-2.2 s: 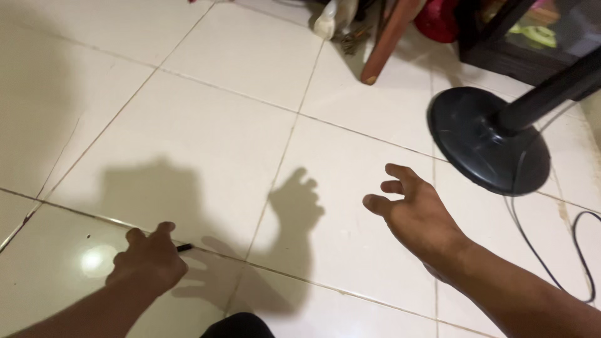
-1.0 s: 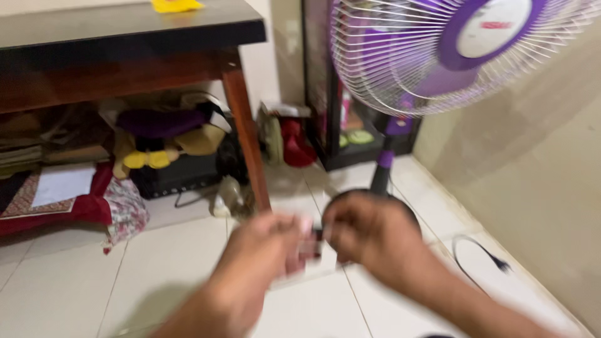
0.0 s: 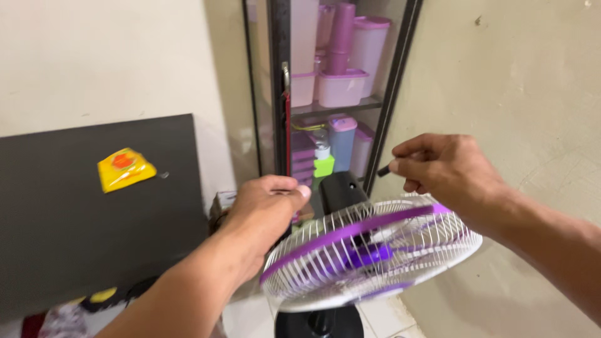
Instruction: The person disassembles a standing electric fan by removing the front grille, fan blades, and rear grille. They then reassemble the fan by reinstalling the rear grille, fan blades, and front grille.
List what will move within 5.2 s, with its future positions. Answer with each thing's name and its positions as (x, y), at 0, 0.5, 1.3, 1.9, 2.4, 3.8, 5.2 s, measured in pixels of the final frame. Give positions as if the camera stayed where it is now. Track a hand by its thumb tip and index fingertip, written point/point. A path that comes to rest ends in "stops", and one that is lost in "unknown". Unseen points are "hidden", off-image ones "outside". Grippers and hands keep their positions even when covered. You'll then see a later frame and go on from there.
small black oscillation knob: (384, 171) (352, 177) (351, 179) (350, 181) (351, 184) (349, 176) hidden
standing fan with rear grille: (349, 225) (350, 213) (357, 220) (352, 221) (354, 216) (352, 213) (356, 330)
left hand: (309, 186)/(301, 188) (331, 185)/(315, 180) (347, 225)/(324, 185) (342, 224)/(321, 190) (345, 221)/(325, 188) (343, 200)/(321, 174) unknown
right hand: (394, 166)/(397, 158) (353, 179)/(359, 177) (342, 180)/(348, 182) (356, 173)/(356, 178) (352, 183)/(355, 181) (346, 171)/(360, 166) unknown

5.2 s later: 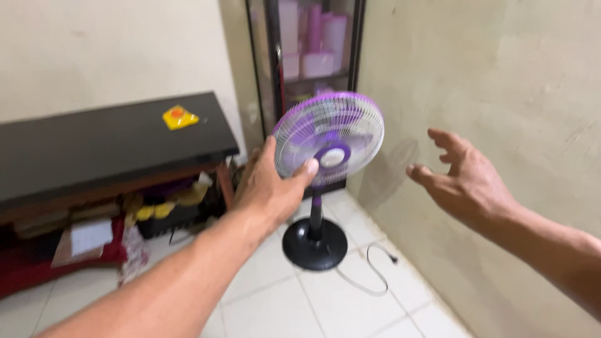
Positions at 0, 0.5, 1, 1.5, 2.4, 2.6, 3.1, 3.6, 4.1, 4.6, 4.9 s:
white wire front grille: (332, 146) (332, 146) (332, 146) (332, 146) (313, 142) (311, 140) (309, 146) (311, 152) (313, 153) (315, 149) (317, 155)
purple grille rim ring: (327, 97) (327, 97) (327, 97) (327, 97) (304, 93) (305, 90) (307, 97) (308, 103) (309, 104) (310, 100) (313, 108)
standing fan with rear grille: (321, 178) (321, 178) (321, 178) (321, 178) (307, 127) (306, 123) (307, 126) (311, 130) (313, 130) (308, 127) (311, 133)
left hand: (314, 167)/(265, 140) (301, 197)/(248, 167) (318, 186)/(264, 159) (294, 126)/(258, 119) (274, 110)/(266, 131) (271, 109)/(265, 128) (262, 125)/(263, 135) (260, 128)/(267, 136) (260, 129)/(268, 136) (259, 127)/(266, 136) (258, 129)/(264, 138)
right hand: (406, 167)/(436, 131) (392, 196)/(422, 157) (416, 178)/(443, 139) (374, 127)/(389, 100) (337, 100)/(339, 77) (335, 97)/(333, 80) (338, 103)/(340, 88) (339, 107)/(342, 92) (336, 104)/(342, 93) (347, 109)/(352, 92) (354, 117)/(365, 103)

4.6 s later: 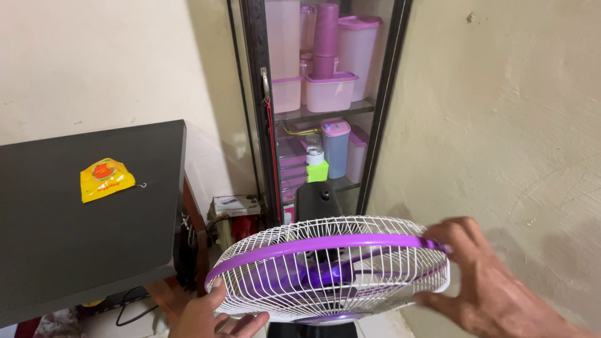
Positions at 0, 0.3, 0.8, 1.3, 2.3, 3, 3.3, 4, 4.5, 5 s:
white wire front grille: (329, 284) (331, 292) (325, 306) (321, 303) (322, 316) (338, 311) (337, 295) (333, 317) (347, 301) (336, 302)
purple grille rim ring: (325, 242) (329, 255) (329, 271) (314, 262) (312, 287) (317, 284) (330, 258) (336, 286) (347, 265) (344, 263)
standing fan with rear grille: (321, 225) (325, 233) (329, 244) (321, 239) (334, 251) (330, 249) (328, 234) (333, 253) (328, 239) (325, 238)
left hand: (216, 283)/(231, 291) (215, 284)/(228, 293) (208, 275)/(234, 282) (209, 281)/(228, 295) (233, 311)/(229, 315) (242, 310)/(234, 308) (239, 311)/(233, 309) outside/(228, 321) (234, 309)/(225, 305) (246, 305)/(246, 311)
right hand: (410, 299)/(422, 239) (422, 305)/(446, 260) (434, 331)/(454, 299) (391, 255)/(378, 249) (387, 285)/(369, 260) (386, 276)/(368, 275) (425, 267)/(423, 238) (452, 323)/(476, 313) outside/(486, 308) (438, 319)/(457, 272)

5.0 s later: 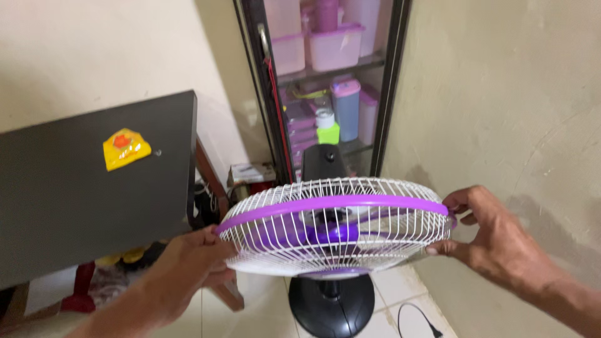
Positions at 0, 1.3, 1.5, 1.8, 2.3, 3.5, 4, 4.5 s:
white wire front grille: (333, 244) (327, 245) (327, 246) (326, 248) (315, 254) (316, 262) (321, 252) (314, 258)
purple grille rim ring: (331, 201) (328, 199) (330, 201) (327, 203) (295, 196) (302, 207) (301, 207) (297, 218)
standing fan with rear grille: (327, 190) (322, 214) (325, 214) (324, 211) (308, 216) (298, 230) (292, 216) (287, 225)
left hand: (235, 240)/(239, 248) (224, 242)/(228, 234) (223, 241)/(227, 236) (220, 241)/(224, 236) (235, 246)/(225, 250) (252, 269)/(225, 265) (253, 274)/(234, 253) (251, 292)/(223, 267)
right hand: (426, 250)/(449, 206) (427, 275)/(459, 231) (427, 279)/(455, 235) (424, 282)/(452, 223) (333, 243)/(317, 188) (357, 230)/(371, 237) (340, 224)/(376, 213) (334, 231)/(381, 227)

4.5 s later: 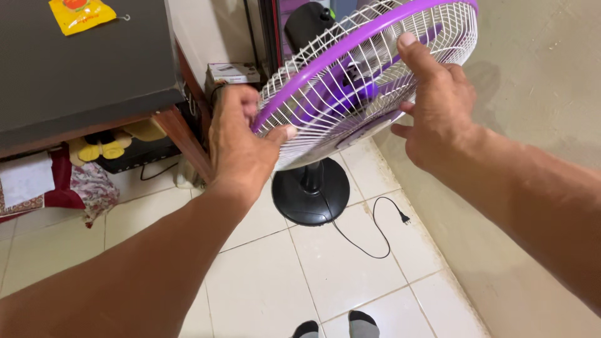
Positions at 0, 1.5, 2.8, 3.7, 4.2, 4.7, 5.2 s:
white wire front grille: (366, 89) (340, 98) (353, 199) (373, 250) (365, 228) (332, 264) (295, 261)
purple grille rim ring: (352, 39) (332, 29) (332, 166) (365, 300) (306, 278) (304, 253) (300, 268)
standing fan with rear grille: (331, 61) (352, 52) (310, 173) stops
left hand: (295, 131)/(263, 105) (281, 67)/(272, 80) (296, 187)/(283, 182) (312, 289)/(312, 282) (298, 251)/(294, 249) (308, 271)/(311, 263) (317, 289)/(321, 281)
right hand: (402, 45)/(430, 65) (398, 77)/(431, 18) (410, 222)/(430, 208) (404, 331)/(408, 296) (432, 246)/(430, 242) (374, 274)/(374, 272) (341, 272)/(337, 274)

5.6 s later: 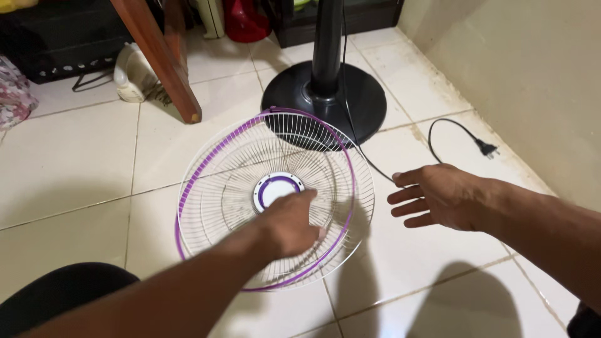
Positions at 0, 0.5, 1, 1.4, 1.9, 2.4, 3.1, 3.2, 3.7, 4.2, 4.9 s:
left hand: (321, 228)/(310, 188) outside unknown
right hand: (395, 173)/(397, 184) outside/(455, 12) unknown

